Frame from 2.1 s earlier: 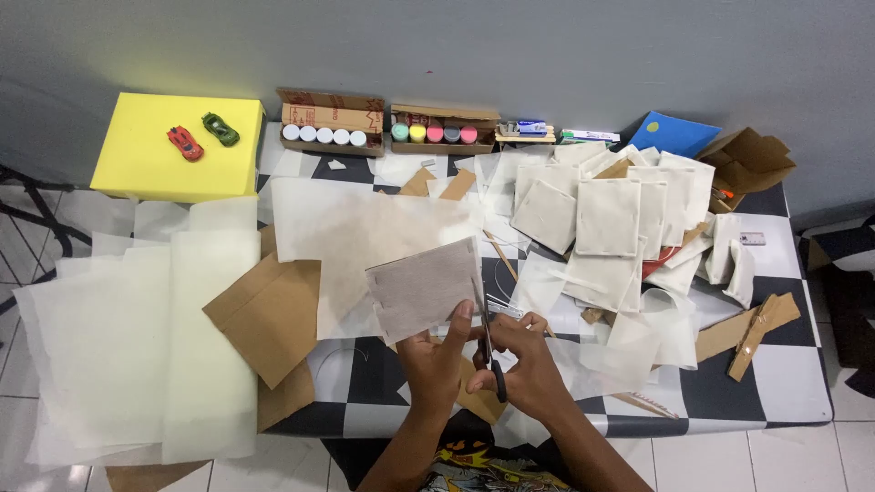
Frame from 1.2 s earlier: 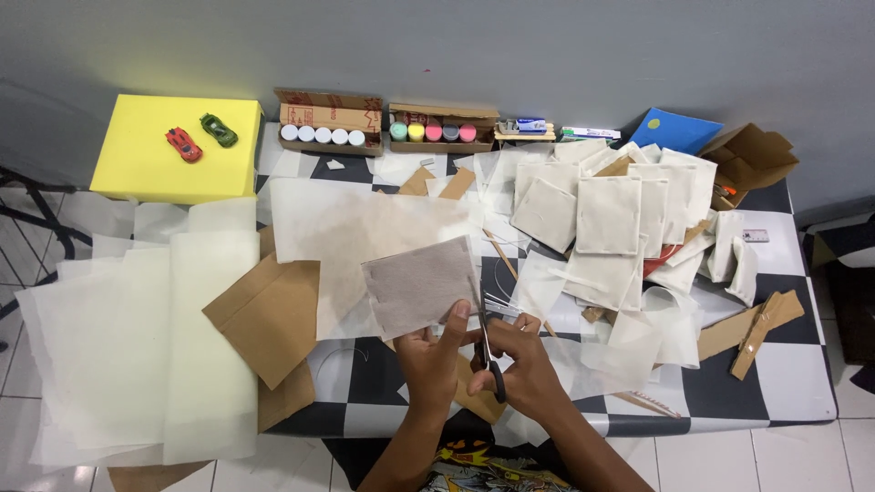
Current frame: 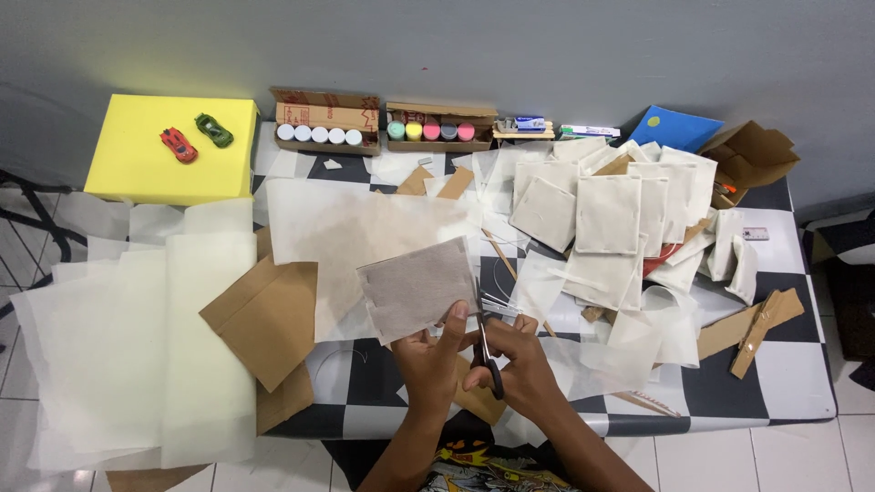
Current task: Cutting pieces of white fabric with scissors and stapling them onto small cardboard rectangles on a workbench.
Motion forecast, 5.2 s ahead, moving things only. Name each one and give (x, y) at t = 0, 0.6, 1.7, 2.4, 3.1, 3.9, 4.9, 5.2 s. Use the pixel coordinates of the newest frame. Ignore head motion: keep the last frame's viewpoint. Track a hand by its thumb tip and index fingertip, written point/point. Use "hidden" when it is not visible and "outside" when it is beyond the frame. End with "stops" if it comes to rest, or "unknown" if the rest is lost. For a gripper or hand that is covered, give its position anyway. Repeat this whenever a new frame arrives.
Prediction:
small fabric-covered cardboard rectangle: (417, 290) (426, 291) (428, 292) (427, 294) (422, 302) (422, 304) (430, 307) (436, 308)
left hand: (461, 308)/(424, 282) (467, 312)/(435, 286) (467, 311)/(445, 292) (468, 317)/(445, 296) (465, 324)/(449, 305) (465, 325)/(447, 304) (470, 328)/(458, 313) (474, 332)/(465, 319)
right hand: (458, 382)/(462, 354) (458, 384)/(467, 351) (453, 376)/(468, 350) (453, 378)/(470, 353) (452, 384)/(462, 352) (458, 386)/(480, 363) (458, 372)/(492, 367) (468, 375)/(500, 362)

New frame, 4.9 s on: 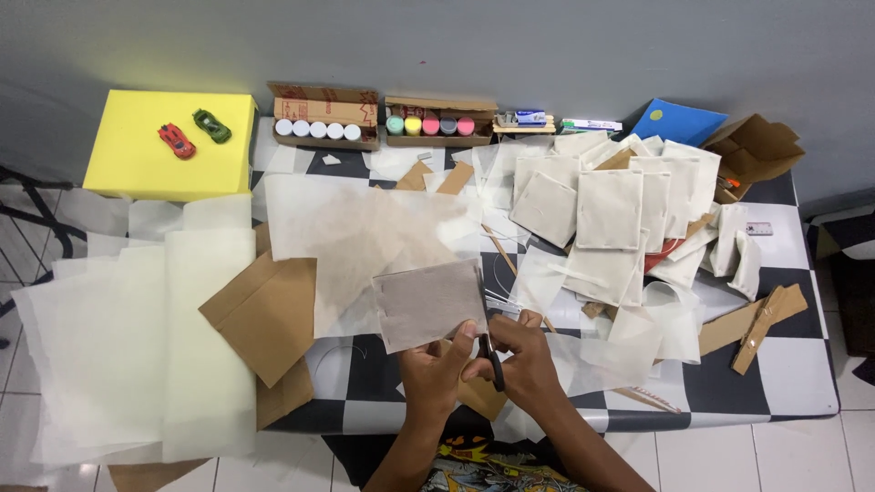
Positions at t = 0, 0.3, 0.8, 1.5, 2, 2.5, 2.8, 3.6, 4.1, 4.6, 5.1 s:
black-handled scissors: (488, 332) (483, 332) (482, 330) (476, 327) (465, 332) (520, 299) (528, 314) (517, 298) (532, 283) (550, 299) (550, 299)
small fabric-covered cardboard rectangle: (428, 305) (434, 306) (439, 309) (437, 315) (431, 318) (410, 261) (429, 271) (432, 269) (411, 269) (387, 268) (398, 270)
left hand: (469, 325)/(457, 311) (473, 330)/(464, 316) (476, 331)/(461, 312) (472, 339)/(466, 326) (468, 338)/(454, 317) (439, 295)/(421, 277) (438, 300)/(426, 281) (416, 291)/(427, 284) (394, 286)/(395, 281) (386, 284)/(380, 263) (399, 286)/(393, 267)
right hand: (456, 370)/(491, 365) (466, 373)/(498, 360) (471, 374)/(501, 362) (467, 373)/(491, 371) (464, 374)/(499, 369) (515, 317)/(542, 304) (513, 319)/(539, 312) (539, 323)/(530, 311) (547, 317)/(550, 304) (513, 316)/(520, 292) (517, 302)/(521, 283)

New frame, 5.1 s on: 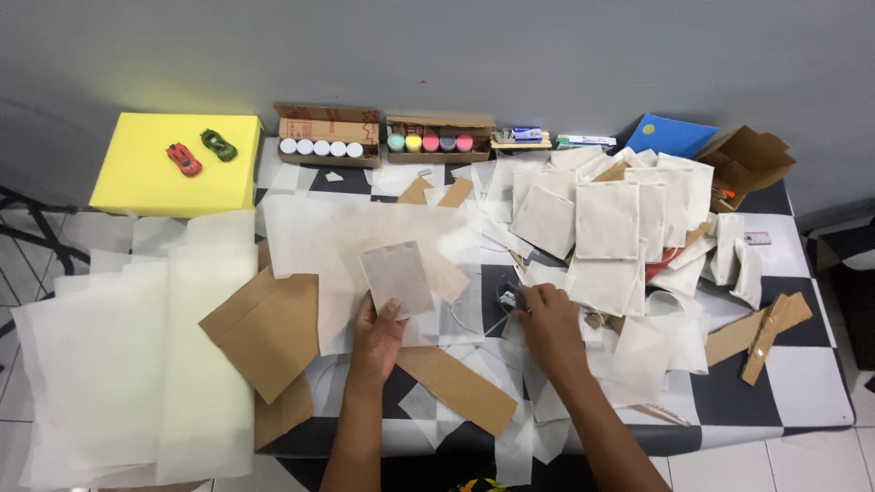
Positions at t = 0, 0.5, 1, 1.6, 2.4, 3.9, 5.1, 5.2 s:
small fabric-covered cardboard rectangle: (396, 280) (509, 280) (567, 291) (483, 310) (476, 316) (479, 311) (561, 298) (557, 299)
translucent white fabric sheet: (349, 257) (349, 257) (349, 257) (349, 257) (349, 257) (349, 257) (472, 285) (469, 283)
small green and metal stapler: (510, 297) (519, 295) (529, 292) stops
left hand: (398, 295)/(391, 277) (489, 353)/(470, 298) (450, 307)/(447, 304) (460, 322)/(444, 303) (459, 324)/(457, 290) (463, 339)/(458, 311) (405, 299)/(402, 285) (430, 303)/(426, 297)
right hand: (517, 312)/(520, 293) (521, 297)/(518, 292) (581, 308)/(590, 301) (512, 309)/(519, 298) (511, 330)/(511, 321) (496, 317)/(506, 298) (589, 294)/(597, 274) (587, 296)/(595, 274)

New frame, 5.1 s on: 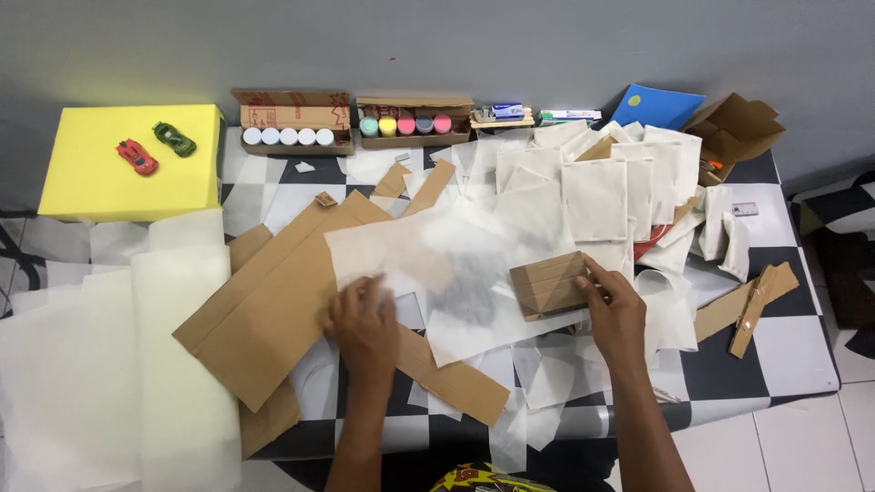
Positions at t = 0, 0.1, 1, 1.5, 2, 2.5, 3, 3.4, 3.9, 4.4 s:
small fabric-covered cardboard rectangle: (551, 286) (547, 286) (496, 277) (510, 281) (507, 269) (499, 274) (488, 286) (477, 292) stops
translucent white fabric sheet: (458, 280) (454, 279) (407, 309) (436, 301) (427, 275) (418, 273) (458, 310) (455, 322) (453, 325) (442, 333)
left hand: (389, 294)/(385, 280) (415, 298)/(411, 292) (447, 315)/(444, 285) (382, 282)/(367, 255) (352, 307)/(351, 312) (420, 303)/(363, 231) (474, 297)/(466, 287) (461, 296)/(456, 284) (457, 297)/(454, 283) (456, 302)/(450, 278)
right hand: (581, 280)/(588, 259) (577, 282)/(586, 259) (514, 258)/(507, 239) (523, 274)/(523, 240) (522, 261)/(520, 226) (515, 273)/(503, 233) (503, 291)/(490, 261) (488, 300)/(483, 271) (491, 295)/(486, 265) (504, 284)/(501, 257)

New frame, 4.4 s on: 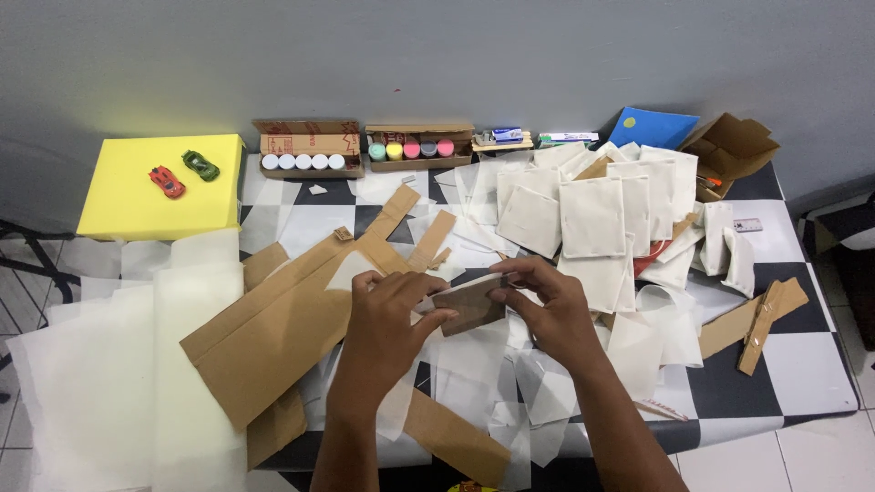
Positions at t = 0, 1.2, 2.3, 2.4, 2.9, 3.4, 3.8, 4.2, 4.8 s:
small fabric-covered cardboard rectangle: (469, 303) (549, 267) (499, 280) (496, 282) (488, 290) (488, 296) (489, 300) stops
translucent white fabric sheet: (437, 339) (354, 308) (448, 345) (449, 348) (450, 353) (455, 362) (457, 367) stops
left hand: (451, 310)/(445, 288) (308, 303)/(274, 279) (458, 270)/(451, 282) (456, 279)/(455, 293) (447, 277)/(447, 310) (471, 310)/(464, 295) (471, 313)/(465, 285) stops
right hand: (498, 294)/(494, 268) (570, 279)/(580, 265) (529, 280)/(536, 277) (526, 282)/(532, 280) (520, 284)/(522, 267) (513, 288)/(518, 253) (515, 283)/(516, 256) stops

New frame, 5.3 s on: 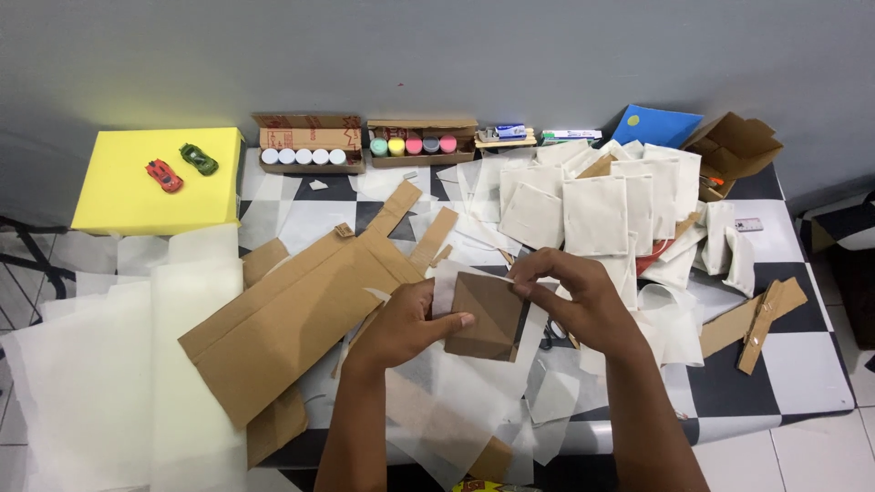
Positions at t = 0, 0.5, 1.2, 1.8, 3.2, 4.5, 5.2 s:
small fabric-covered cardboard rectangle: (487, 316) (484, 320) (481, 322) (480, 316) (431, 265) (437, 273) (435, 275)
translucent white fabric sheet: (454, 380) (455, 379) (447, 378) (445, 373) (393, 256) stops
small green and metal stapler: hidden hidden hidden hidden (488, 278) (460, 303) (460, 304)
left hand: (472, 322)/(471, 292) (464, 324)/(466, 294) (465, 323)/(466, 293) (465, 313)/(461, 316) (440, 286)/(437, 294) (448, 300)/(441, 305) (446, 300)/(440, 306)
right hand: (517, 288)/(513, 276) (504, 288)/(496, 286) (508, 292)/(495, 287) (504, 299)/(500, 290) (472, 282)/(480, 276) (456, 301)/(454, 304) (453, 306)/(454, 303)

